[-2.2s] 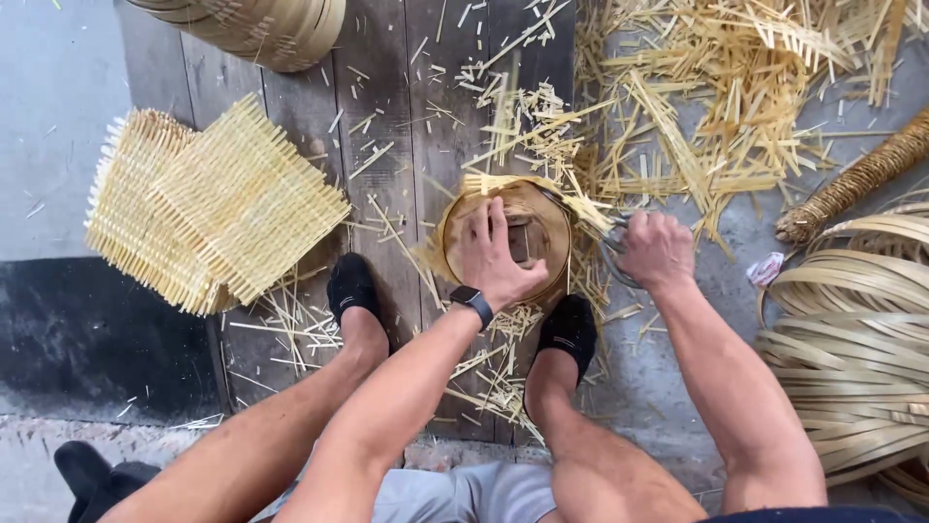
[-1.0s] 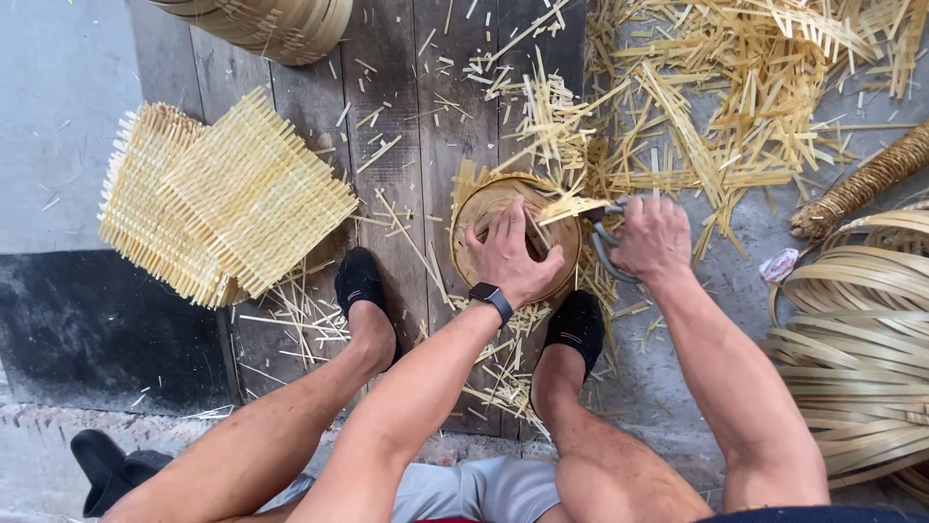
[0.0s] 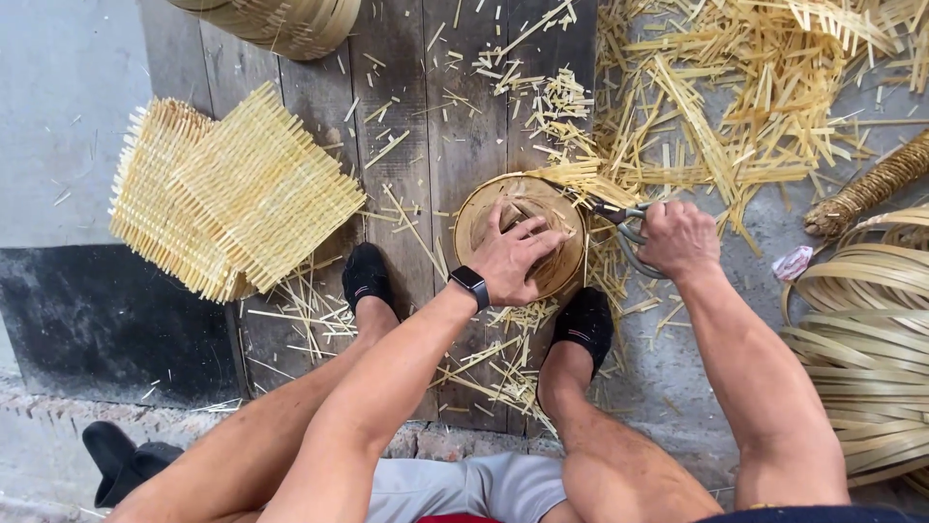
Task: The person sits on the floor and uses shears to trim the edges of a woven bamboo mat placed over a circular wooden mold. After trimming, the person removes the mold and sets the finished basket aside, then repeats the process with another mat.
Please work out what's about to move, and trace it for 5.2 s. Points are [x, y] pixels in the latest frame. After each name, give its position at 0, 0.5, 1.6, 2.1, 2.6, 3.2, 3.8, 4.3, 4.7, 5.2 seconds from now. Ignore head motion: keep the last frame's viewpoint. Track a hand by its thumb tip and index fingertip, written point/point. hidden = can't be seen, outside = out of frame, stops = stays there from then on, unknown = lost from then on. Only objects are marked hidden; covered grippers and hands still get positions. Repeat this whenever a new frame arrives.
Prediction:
large metal shears: [617, 215] [620, 214] [689, 218] [608, 230] [675, 222] stops
round wooden mold with handle: [518, 238] [515, 235] [517, 249] [517, 231] [524, 243] [534, 250] [527, 249] [534, 223] [559, 236] [563, 225]
round woven bamboo basket: [518, 238] [515, 235] [518, 248] [518, 231] [522, 244] [533, 250] [529, 247] [536, 221] [545, 212] [554, 197]
left hand: [527, 283]/[562, 235] [545, 273]/[550, 233] [525, 290]/[536, 215] [557, 256]/[526, 200] [531, 192]/[508, 163] [555, 189]/[547, 186] [475, 234]/[467, 229] [501, 269]/[505, 265] [497, 267]/[491, 230] [506, 217]/[512, 202]
right hand: [642, 223]/[659, 223] [637, 235]/[660, 220] [661, 238]/[675, 239] [612, 265]/[649, 249] [662, 258]/[704, 246] [591, 247]/[595, 249] [584, 266]/[590, 262] [582, 265]/[579, 264] [550, 282]/[610, 228] [547, 274]/[596, 227]

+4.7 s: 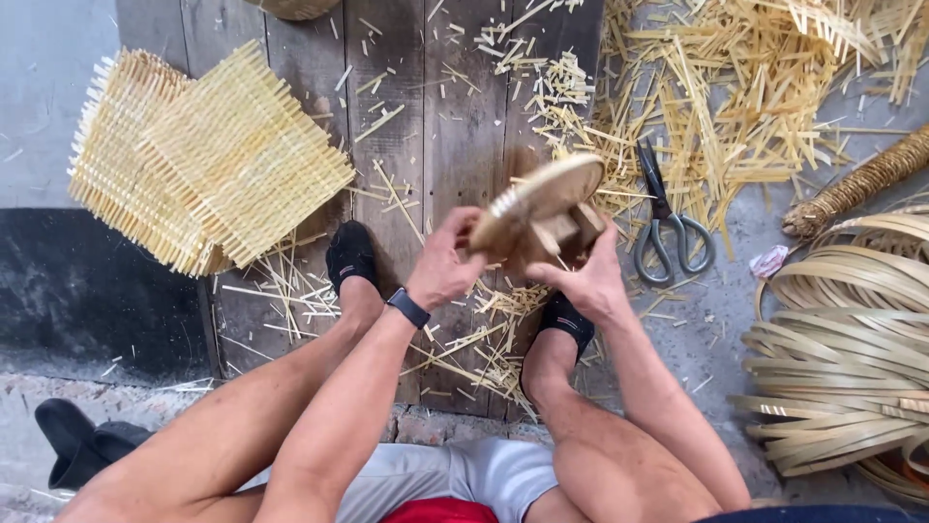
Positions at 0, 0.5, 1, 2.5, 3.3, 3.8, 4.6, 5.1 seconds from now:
round wooden mold with handle: [549, 218] [555, 206] [661, 235] [639, 210] outside outside outside outside
round woven bamboo basket: [531, 196] [542, 181] [496, 188] outside outside outside hidden hidden
stack of round bamboo baskets: [298, 7] [298, 7] [298, 7] [298, 7] outside outside outside hidden
left hand: [486, 247]/[481, 209] [501, 195]/[505, 181] [433, 223]/[442, 219] outside [334, 6]/[247, 21] outside outside [322, 209]/[292, 138]
right hand: [539, 263]/[597, 213] [537, 255]/[585, 211] [668, 266]/[698, 228] [631, 247]/[714, 169] outside outside outside outside

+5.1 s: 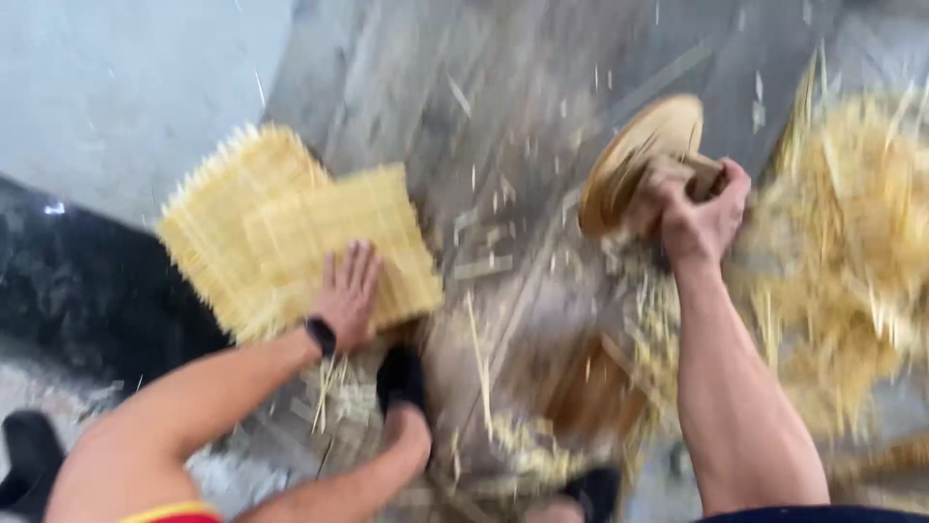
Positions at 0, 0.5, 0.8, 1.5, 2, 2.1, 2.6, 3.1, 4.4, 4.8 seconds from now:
round wooden mold with handle: [650, 169] [622, 360] [570, 345] hidden hidden hidden hidden hidden hidden hidden
square woven bamboo mat: [345, 247] [377, 184] [555, 329] [603, 402] [579, 385] [577, 393] [591, 393] [571, 381] [603, 417] [603, 417]
left hand: [370, 317]/[376, 249] [329, 194]/[344, 172] [483, 341]/[505, 327] [530, 364]/[487, 327] [501, 347]/[495, 337] [500, 352]/[495, 338] [496, 354]/[467, 341] [524, 426]/[524, 424] outside outside
right hand: [659, 172]/[713, 157] [654, 380]/[654, 356] [618, 380]/[599, 357] [625, 444]/[619, 425] [601, 427]/[600, 406] [612, 409]/[619, 395] [617, 398]/[627, 395] [607, 390]/[617, 382] outside outside

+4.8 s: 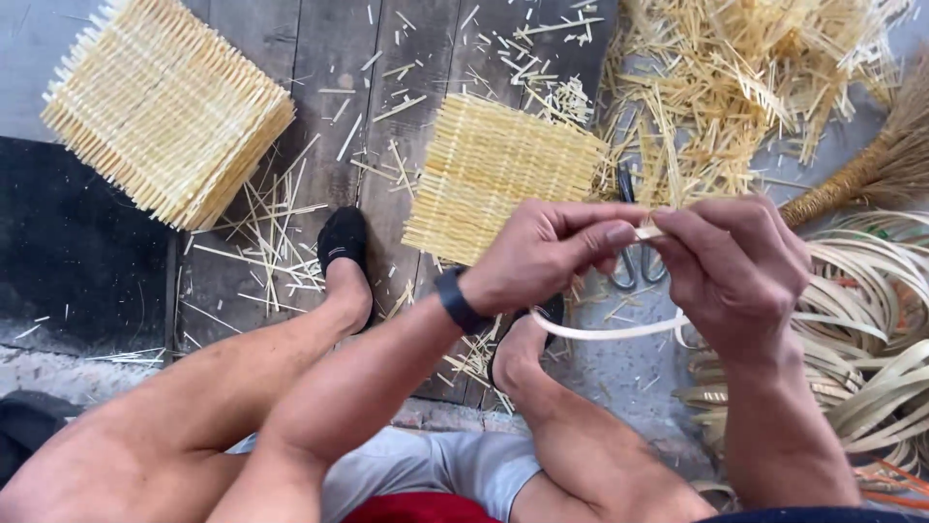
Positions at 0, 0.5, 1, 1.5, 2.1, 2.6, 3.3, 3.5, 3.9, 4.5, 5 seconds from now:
square woven bamboo mat: [501, 174] [501, 174] [501, 174] [501, 174] [501, 174] [501, 174] [501, 174] [501, 174] [501, 174] [514, 176] [505, 194]
thin bamboo hoop: [610, 283] [593, 249] [560, 131] [540, 192] [502, 200] [496, 183] [492, 181] [493, 181] [496, 198] [510, 197] [501, 205]
thin bamboo hoop: [704, 320] [629, 269] stops
left hand: [620, 230]/[642, 217] [533, 51]/[522, 158] [439, 123]/[460, 117] [463, 119]/[461, 153] [443, 187]/[429, 171] [437, 179]/[425, 168] [430, 166]/[421, 162] [430, 172]/[422, 169] [436, 197]/[428, 193] [511, 155]/[516, 135] [507, 157]/[509, 161]
right hand: [641, 225]/[661, 205] [546, 150]/[564, 150] [696, 137]/[651, 144] [646, 145]/[633, 174] [563, 212]/[580, 208] [559, 191]/[578, 183] [553, 184]/[559, 183] [554, 188]/[561, 184] [558, 212]/[565, 206] [452, 270]/[467, 219] [512, 180]/[513, 149]

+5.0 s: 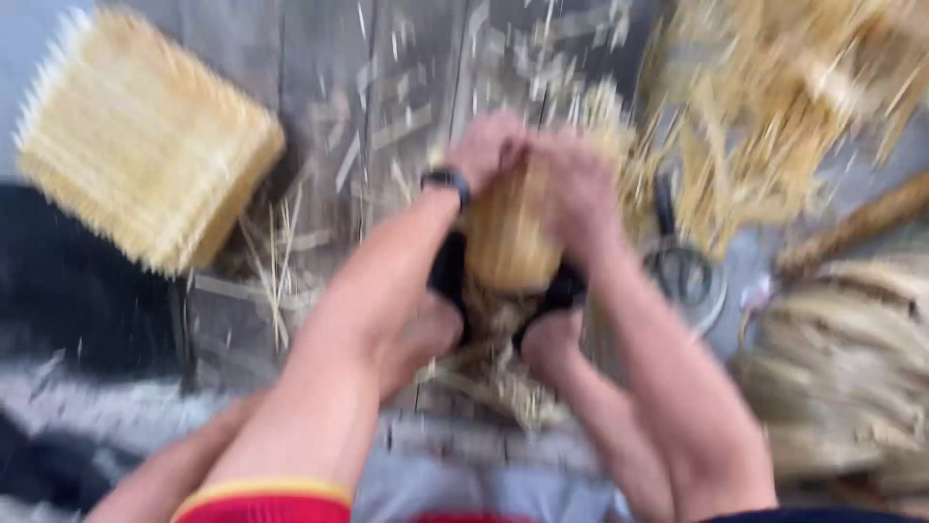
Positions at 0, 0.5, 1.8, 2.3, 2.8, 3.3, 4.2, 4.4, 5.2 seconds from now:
large metal shears: [669, 240] [669, 240] [669, 240] [669, 240] [659, 239] [613, 210] [611, 214] [619, 220] [625, 211]
round wooden mold with handle: hidden hidden [508, 205] [522, 193] [521, 193] [540, 211] stops
square woven bamboo mat: [520, 211] [524, 187] [511, 210] [525, 192] [521, 193] [540, 211] stops
thin bamboo hoop: [515, 221] [523, 193] [509, 210] [521, 194] [521, 195] [540, 213] stops
thin bamboo hoop: [674, 291] [674, 291] [801, 357] hidden hidden hidden hidden hidden hidden
left hand: [527, 151]/[531, 153] [532, 107]/[516, 120] [499, 276]/[493, 210] [545, 225]/[521, 144] [552, 235]/[532, 145] [575, 247]/[551, 165] [553, 269]/[573, 186] [588, 231]/[552, 170] [550, 257]/[575, 202]
right hand: [532, 185]/[533, 148] [562, 117]/[559, 126] [708, 379]/[711, 373] [707, 285]/[727, 275] [635, 287]/[648, 270] [628, 245]/[649, 229] [631, 227]/[647, 223] [629, 245]/[656, 225] [637, 227]/[659, 223]

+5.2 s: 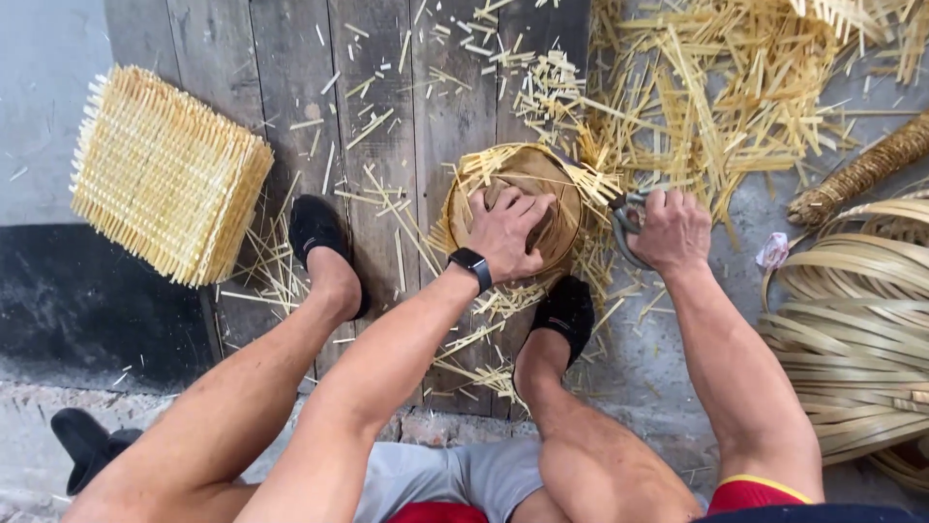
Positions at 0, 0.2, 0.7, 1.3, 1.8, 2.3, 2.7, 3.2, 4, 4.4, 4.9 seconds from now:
large metal shears: [615, 200] [608, 201] [601, 196] [602, 204] [590, 197] [592, 194] [595, 194] [597, 196] [600, 197] [655, 176] [657, 295]
left hand: [532, 256]/[548, 199] [529, 262]/[554, 209] [516, 269]/[554, 227] [511, 270]/[550, 240] [541, 249]/[504, 184] [521, 264]/[535, 194] [559, 232]/[511, 178] [536, 260]/[537, 197] [514, 273]/[545, 226] [511, 268]/[539, 238] [540, 241]/[511, 189]
right hand: [633, 215]/[656, 208] [618, 215]/[646, 204] [614, 223]/[651, 203] [630, 213]/[646, 210] [601, 223]/[638, 203] [608, 218]/[633, 199] [609, 216]/[644, 196] [610, 217]/[639, 203] [606, 222]/[643, 201] [658, 201]/[683, 211] [660, 317]/[676, 312]

